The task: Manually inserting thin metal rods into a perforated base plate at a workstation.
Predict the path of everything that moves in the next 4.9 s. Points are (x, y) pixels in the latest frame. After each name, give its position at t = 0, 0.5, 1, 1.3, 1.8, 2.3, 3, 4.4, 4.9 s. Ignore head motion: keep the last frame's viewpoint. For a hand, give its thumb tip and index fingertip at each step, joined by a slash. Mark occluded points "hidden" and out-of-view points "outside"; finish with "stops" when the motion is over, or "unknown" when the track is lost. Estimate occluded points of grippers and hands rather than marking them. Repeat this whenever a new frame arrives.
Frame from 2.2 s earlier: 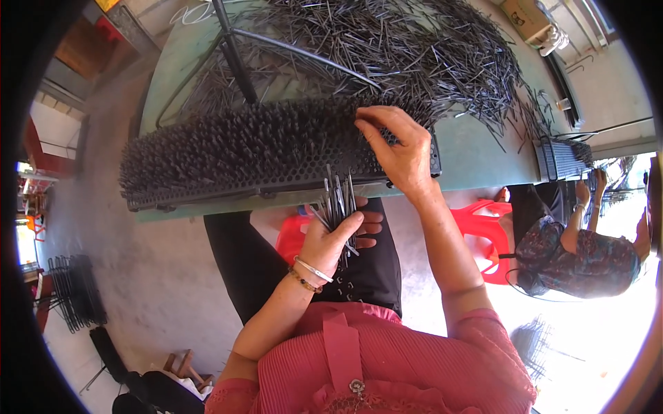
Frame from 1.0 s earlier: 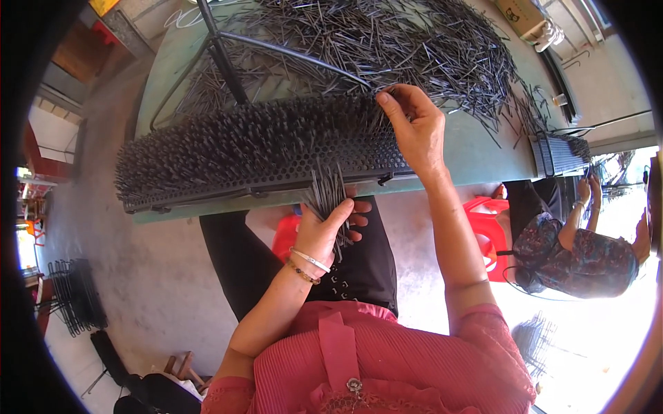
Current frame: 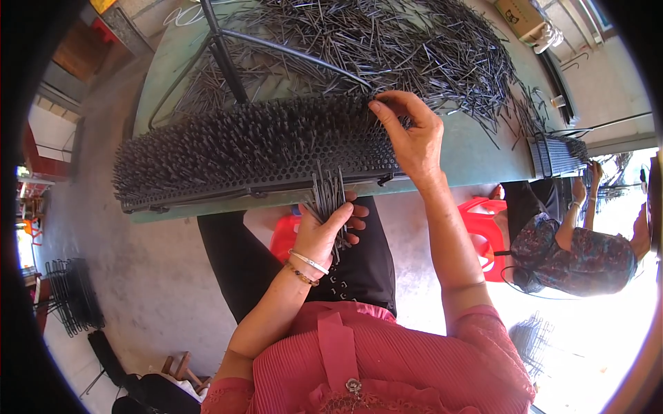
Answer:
right hand: (374, 108)/(380, 97) (380, 106)/(384, 95) (383, 109)/(386, 98) (383, 108)/(386, 98) (373, 122)/(375, 106) (368, 109)/(374, 95) (370, 122)/(374, 107) (374, 119)/(378, 112) (368, 119)/(376, 113)

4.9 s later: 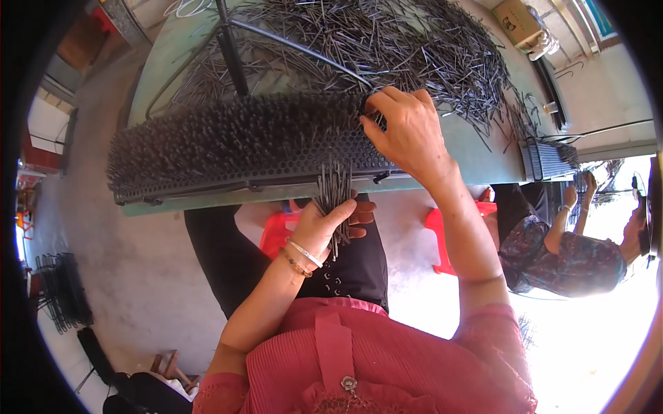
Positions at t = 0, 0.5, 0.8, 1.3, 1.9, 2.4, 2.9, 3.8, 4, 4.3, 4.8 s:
bundle of thin dark metal rods: (335, 197) (335, 195) (335, 195) (337, 194) (348, 187) (346, 188) (345, 188) (347, 185) (355, 186) stops
left hand: (351, 201)/(358, 193) (350, 202)/(359, 194) (350, 199)/(359, 192) (353, 195)/(362, 188) (365, 190)/(373, 186) (362, 194)/(368, 188) (360, 194)/(367, 185) (362, 190)/(368, 184) (370, 191)/(378, 182) (372, 186)/(380, 181) (372, 194)/(380, 190)
right hand: (369, 116)/(376, 111) (355, 114)/(362, 110) (360, 108)/(373, 111) (355, 163)/(363, 162) (414, 101)/(411, 100) (410, 101)/(412, 99) (392, 112)/(397, 107) (377, 150)/(380, 143) (373, 171)/(370, 173) (419, 122)/(413, 119) (412, 104)/(414, 94)

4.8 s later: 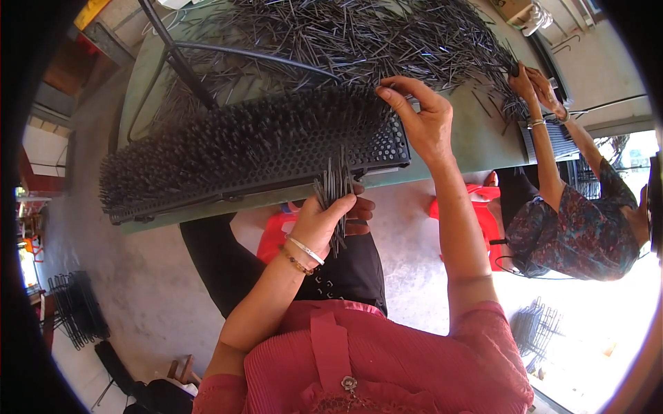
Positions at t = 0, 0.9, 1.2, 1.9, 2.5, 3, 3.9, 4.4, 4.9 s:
bundle of thin dark metal rods: (335, 190) (335, 194) (333, 193) (324, 197) (315, 198) (313, 196) (311, 197) (317, 195) (317, 196)
left hand: (351, 195)/(361, 190) (352, 199)/(360, 193) (349, 198)/(358, 191) (338, 200)/(349, 193) (326, 199)/(340, 193) (325, 198)/(337, 192) (324, 189)/(337, 184) (329, 192)/(343, 184) (329, 195)/(342, 189)
right hand: (384, 94)/(385, 83) (369, 114)/(369, 103) (376, 109)/(377, 99) (338, 150)/(339, 151) (327, 112)/(330, 102) (322, 118)/(324, 103) (347, 138)/(342, 135) (359, 93)/(354, 86) (342, 117)/(339, 103)

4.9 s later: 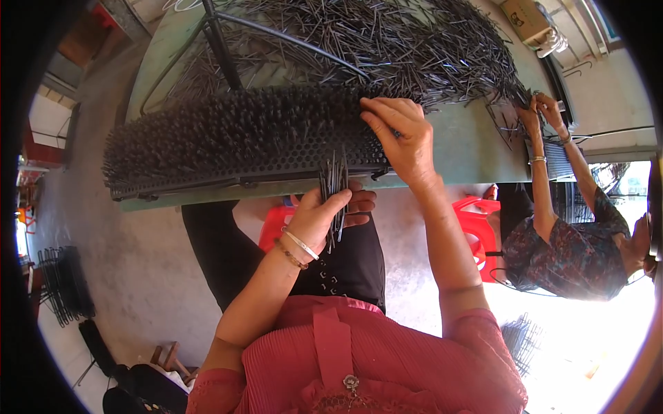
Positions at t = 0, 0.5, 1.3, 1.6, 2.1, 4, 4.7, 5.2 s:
bundle of thin dark metal rods: (335, 190) (339, 191) (344, 195) (345, 196) (349, 192) (348, 188) (353, 190) (354, 189)
left hand: (347, 191)/(359, 186) (351, 191)/(365, 188) (359, 197)/(373, 186) (359, 198)/(372, 187) (363, 193)/(378, 188) (366, 182)/(381, 183) stops
right hand: (371, 115)/(370, 101) (374, 128)/(374, 112) (404, 104)/(404, 97) (387, 113)/(389, 102) (367, 165)/(366, 158) (406, 134)/(405, 124) (396, 116)/(399, 102) (392, 122)/(395, 109)

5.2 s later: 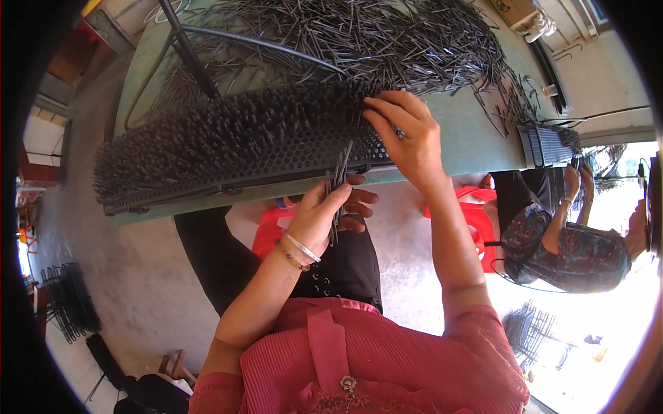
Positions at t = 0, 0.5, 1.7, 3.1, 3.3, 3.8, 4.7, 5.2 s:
bundle of thin dark metal rods: (337, 188) (361, 186) (354, 188) (343, 193) (341, 191) (325, 191) (314, 194) (310, 195)
left hand: (346, 184)/(362, 180) (369, 189)/(381, 190) (363, 185)/(375, 186) (352, 191)/(367, 194) (352, 194)/(367, 197) (337, 196)/(353, 195) (320, 197)/(334, 187) (316, 198)/(334, 195)
right hand: (370, 116)/(373, 103) (382, 154)/(378, 156) (407, 110)/(411, 106) (405, 101)/(409, 98) (393, 120)/(395, 113) (371, 112)/(362, 115) (318, 107)/(319, 98) (308, 118)/(307, 107)

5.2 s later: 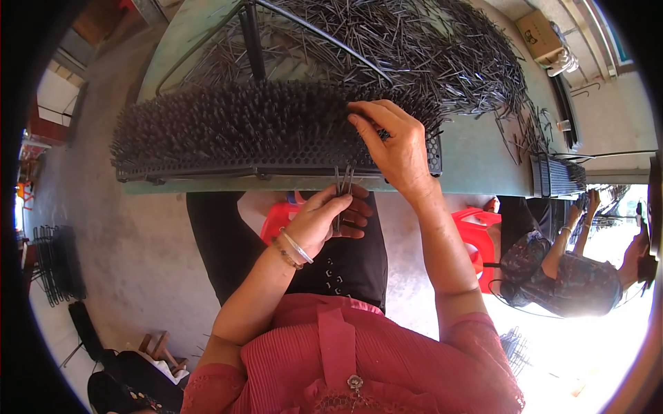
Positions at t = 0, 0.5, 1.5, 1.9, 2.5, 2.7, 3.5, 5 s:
bundle of thin dark metal rods: (342, 191) (342, 189) (392, 110) (385, 106) (373, 112) (380, 107) (378, 107) hidden
left hand: (348, 196)/(363, 195) (348, 193)/(364, 193) (364, 204)/(367, 181) (362, 210)/(367, 195) (361, 212)/(366, 198) (360, 212)/(366, 197) (360, 211)/(365, 197) (352, 213)/(357, 199)
right hand: (357, 118)/(358, 107) (357, 125)/(361, 114) (396, 112)/(397, 107) (389, 107)/(391, 101) (378, 117)/(379, 106) (383, 112)/(384, 103) (383, 113)/(385, 103) (376, 119)/(380, 105)

